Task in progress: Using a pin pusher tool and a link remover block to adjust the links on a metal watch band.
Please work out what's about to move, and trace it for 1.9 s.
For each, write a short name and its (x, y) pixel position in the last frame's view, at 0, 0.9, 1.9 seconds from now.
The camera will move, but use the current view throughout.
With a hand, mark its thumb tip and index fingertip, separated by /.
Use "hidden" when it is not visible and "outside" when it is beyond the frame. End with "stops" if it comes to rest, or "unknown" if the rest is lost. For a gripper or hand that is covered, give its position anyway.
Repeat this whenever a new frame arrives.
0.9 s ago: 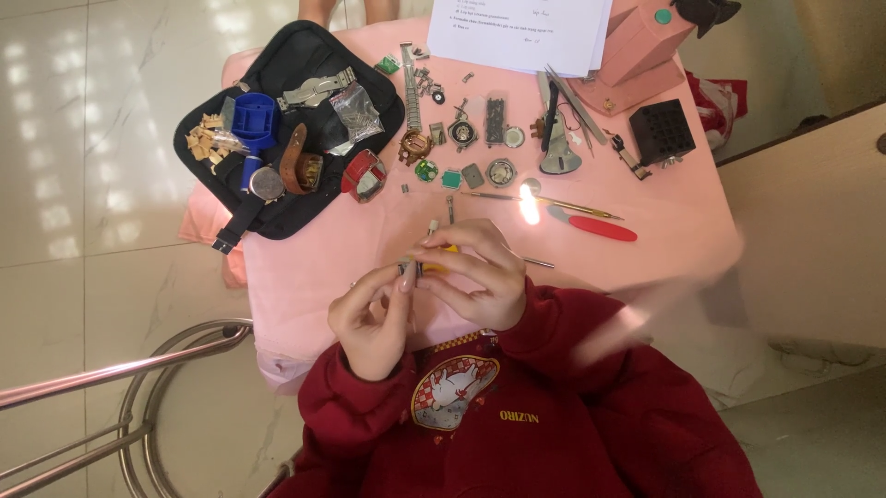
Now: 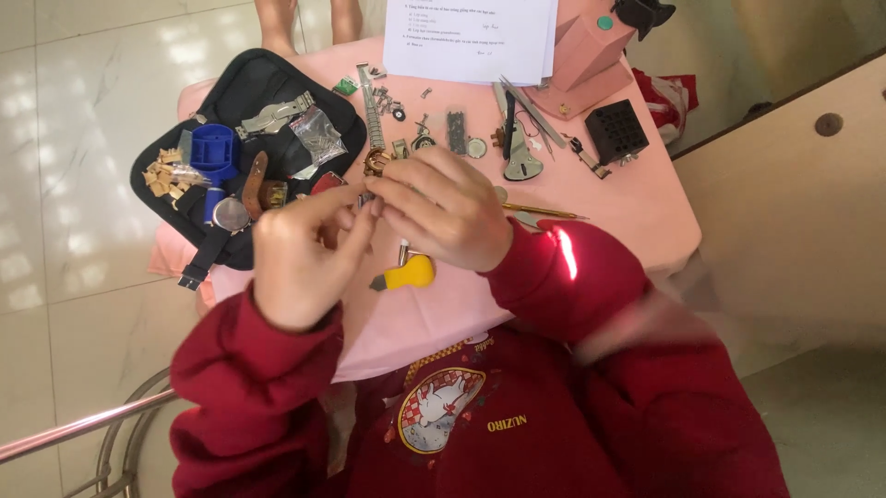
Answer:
small metal watch piece: (367, 199) (271, 233) (289, 213)
left hand: (370, 209)/(365, 199) (252, 271)/(268, 249) (288, 249)/(279, 225)
right hand: (375, 193)/(370, 188) (288, 195)/(269, 191) (311, 182)/(285, 174)

